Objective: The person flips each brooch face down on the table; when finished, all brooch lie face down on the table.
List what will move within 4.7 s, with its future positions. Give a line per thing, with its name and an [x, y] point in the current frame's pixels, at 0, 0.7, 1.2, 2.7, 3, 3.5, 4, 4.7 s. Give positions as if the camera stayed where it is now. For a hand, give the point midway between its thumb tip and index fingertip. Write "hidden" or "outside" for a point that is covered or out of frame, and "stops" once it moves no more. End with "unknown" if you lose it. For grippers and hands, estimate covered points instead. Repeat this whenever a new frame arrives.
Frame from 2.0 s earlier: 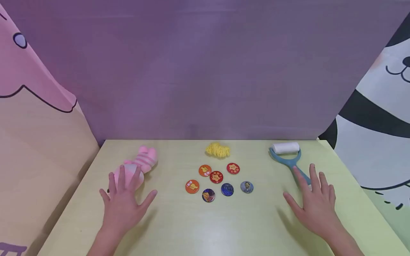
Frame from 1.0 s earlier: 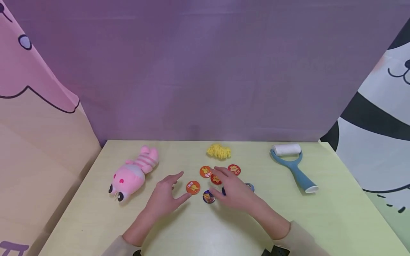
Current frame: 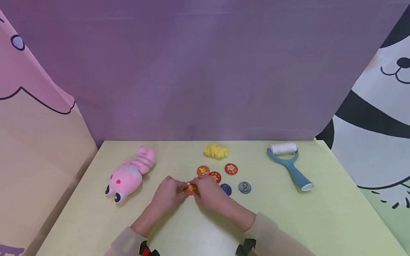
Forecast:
orange round brooch: [190, 188] [190, 183] [187, 175] [187, 174] [187, 175] [187, 180] [186, 183] [186, 186]
left hand: [197, 188] [196, 182] [194, 176] [195, 175] [195, 175] [194, 179] [194, 182] [194, 186]
right hand: [201, 187] [200, 181] [198, 175] [200, 170] [199, 173] [198, 178] [198, 181] [196, 185]

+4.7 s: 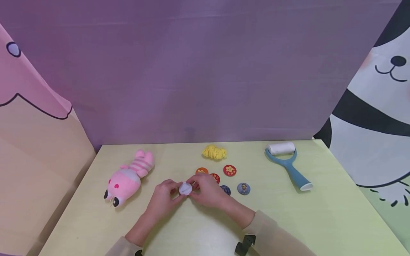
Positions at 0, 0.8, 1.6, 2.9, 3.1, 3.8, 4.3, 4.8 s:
dark purple picture brooch: [205, 199] [205, 199] [205, 199] [207, 200] [206, 197] [203, 180] [203, 182] [204, 185]
left hand: [193, 188] [194, 190] [206, 194] [214, 199] [214, 196] [208, 178] [208, 179] [212, 186]
right hand: [195, 187] [196, 190] [216, 189] [214, 199] [215, 195] [215, 179] [214, 177] [214, 183]

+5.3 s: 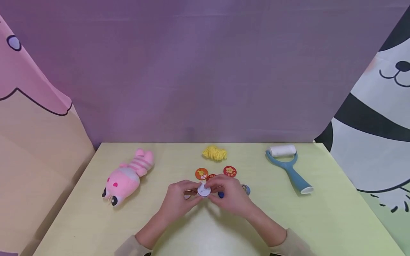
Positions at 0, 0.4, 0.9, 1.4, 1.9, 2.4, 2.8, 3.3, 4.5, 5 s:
dark purple picture brooch: [204, 190] [204, 194] [202, 199] [203, 200] [203, 201] [203, 200] hidden hidden hidden hidden
dark blue round brooch: [222, 194] [222, 194] [222, 194] [222, 194] [222, 194] [222, 194] [224, 194] [224, 194] [227, 190] [228, 184]
left hand: [212, 189] [211, 193] [210, 198] [211, 200] [210, 202] [214, 190] [226, 188] [229, 192] [232, 188] [231, 181]
right hand: [213, 190] [213, 195] [211, 199] [212, 200] [213, 200] [231, 184] [236, 187] [236, 192] [236, 190] [238, 184]

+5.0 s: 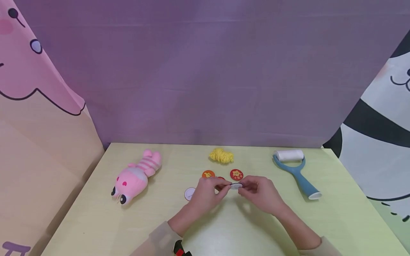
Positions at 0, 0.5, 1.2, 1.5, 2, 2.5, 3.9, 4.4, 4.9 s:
dark blue round brooch: [236, 186] [235, 183] [235, 185] [233, 186] [233, 190] [232, 194] [231, 198] stops
left hand: [238, 184] [238, 179] [241, 184] [240, 186] [238, 190] [236, 193] [236, 197] [235, 198] [237, 195]
right hand: [244, 187] [244, 181] [244, 181] [243, 185] [241, 191] [240, 194] [239, 198] [239, 199] [247, 187]

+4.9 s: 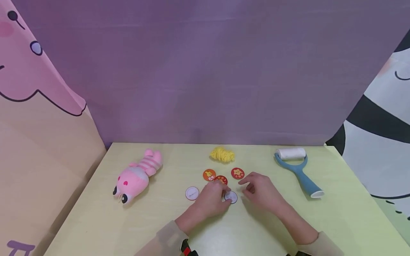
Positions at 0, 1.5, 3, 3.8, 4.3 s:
grey-blue portrait brooch: hidden [251, 193] [250, 181] stops
left hand: [238, 194] [256, 192] [253, 176] [254, 177] [255, 181]
right hand: [248, 186] [261, 191] [261, 185] [263, 178] [261, 182]

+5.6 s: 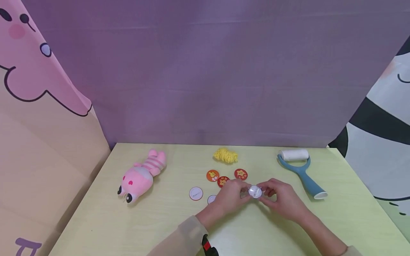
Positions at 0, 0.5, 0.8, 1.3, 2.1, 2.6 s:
left hand: [259, 190] [259, 193] [258, 194] [258, 195] [251, 181] [248, 172]
right hand: [263, 191] [262, 193] [263, 194] [262, 195] [260, 185] [255, 175]

